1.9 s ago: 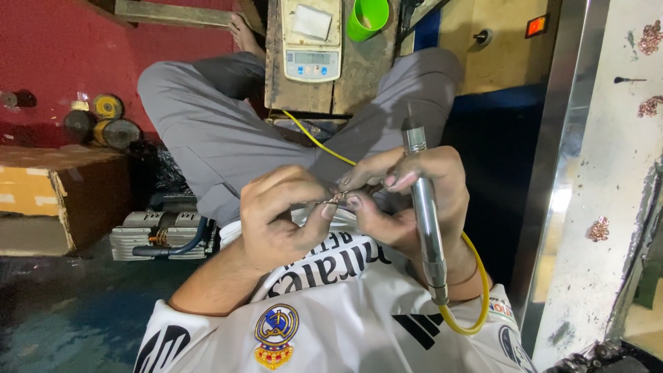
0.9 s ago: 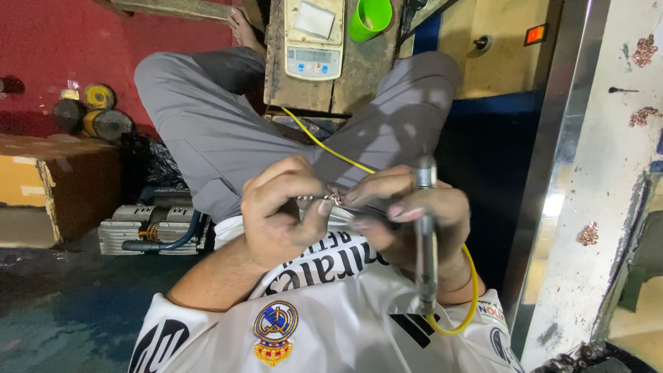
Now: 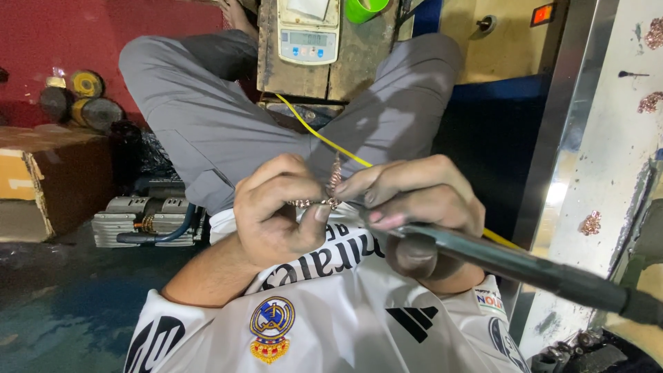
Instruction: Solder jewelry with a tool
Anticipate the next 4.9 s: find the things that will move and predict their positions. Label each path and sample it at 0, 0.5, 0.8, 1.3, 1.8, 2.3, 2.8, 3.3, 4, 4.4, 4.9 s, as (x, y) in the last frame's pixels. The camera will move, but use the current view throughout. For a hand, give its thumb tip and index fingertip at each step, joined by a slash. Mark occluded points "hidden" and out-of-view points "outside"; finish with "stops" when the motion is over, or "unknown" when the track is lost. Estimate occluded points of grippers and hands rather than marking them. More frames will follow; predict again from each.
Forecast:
right hand: (426, 254)/(385, 219) (405, 247)/(373, 223) (401, 245)/(368, 222) (399, 243)/(366, 221) (398, 244)/(366, 221) (399, 240)/(368, 224) stops

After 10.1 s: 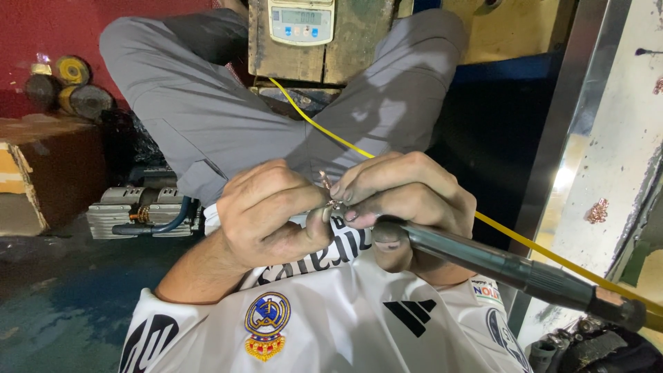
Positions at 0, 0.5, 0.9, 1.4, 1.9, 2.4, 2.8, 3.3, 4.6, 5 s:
copper-colored jewelry chain: (335, 203) (319, 199) (323, 197) (331, 197) (320, 197) (325, 207) (331, 206) (334, 209) stops
metal pen-shaped rotary tool with yellow hose: (499, 265) (448, 239) (409, 226) (430, 217) (421, 234) (512, 259) (516, 289) stops
right hand: (386, 239)/(354, 219) (387, 224)/(390, 209) (336, 195)/(356, 218) (352, 201)/(374, 199) (349, 225)/(374, 228) (477, 234)/(395, 216) (422, 265)/(383, 233) (405, 260)/(375, 229) stops

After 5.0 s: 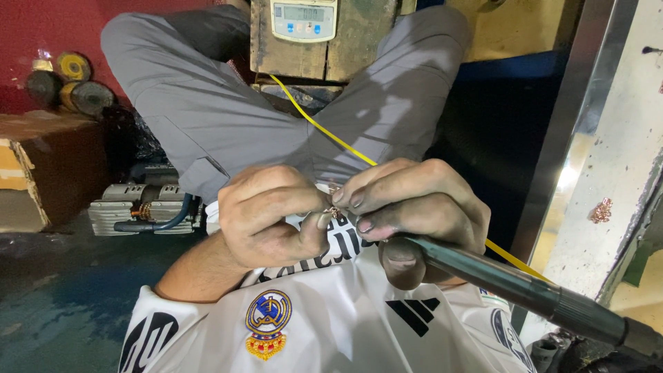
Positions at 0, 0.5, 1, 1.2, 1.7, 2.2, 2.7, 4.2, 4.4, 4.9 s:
metal pen-shaped rotary tool with yellow hose: (515, 286) (512, 283) (512, 284) (511, 284) (513, 285) (513, 286) (512, 285) (514, 263) (516, 279) (506, 287)
right hand: (403, 257)/(373, 230) (404, 253)/(370, 229) (402, 254)/(372, 230) (402, 257)/(372, 233) (402, 256)/(371, 232) (403, 257)/(372, 233) (402, 255)/(369, 231) (437, 236)/(398, 226) (407, 255)/(378, 228) (393, 254)/(372, 232)

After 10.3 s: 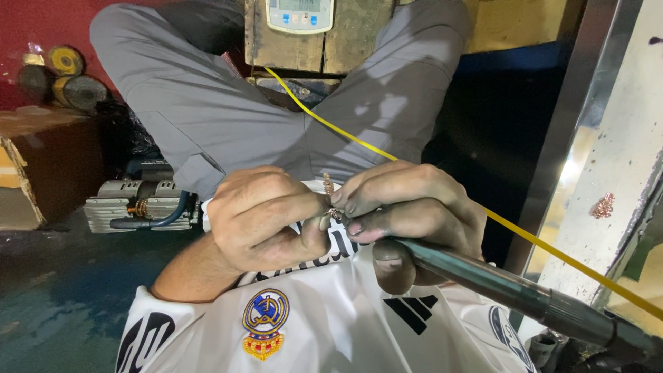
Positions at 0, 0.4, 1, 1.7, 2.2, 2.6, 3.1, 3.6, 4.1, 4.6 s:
copper-colored jewelry chain: (335, 211) (334, 211) (322, 206) (328, 201) (330, 196) (335, 196) (341, 186) (341, 184) (335, 185) (320, 194)
metal pen-shaped rotary tool with yellow hose: (506, 288) (504, 286) (489, 246) (423, 225) (431, 226) (434, 221) (449, 220) (445, 221) (440, 233) (469, 261)
left hand: (325, 214)/(323, 206) (325, 214)/(323, 206) (318, 204)/(314, 202) (322, 201)/(317, 194) (320, 199)/(313, 196) (324, 199)/(320, 195) (329, 184)/(319, 169) (327, 185)/(325, 184) (323, 180)/(321, 178) (314, 195)/(308, 191)
right hand: (384, 250)/(358, 229) (384, 250)/(357, 228) (406, 212)/(402, 198) (349, 216)/(388, 213) (361, 208)/(398, 213) (356, 207)/(389, 199) (369, 200)/(403, 183) (362, 196)/(400, 184) (356, 201)/(412, 213) (411, 226)/(395, 221)

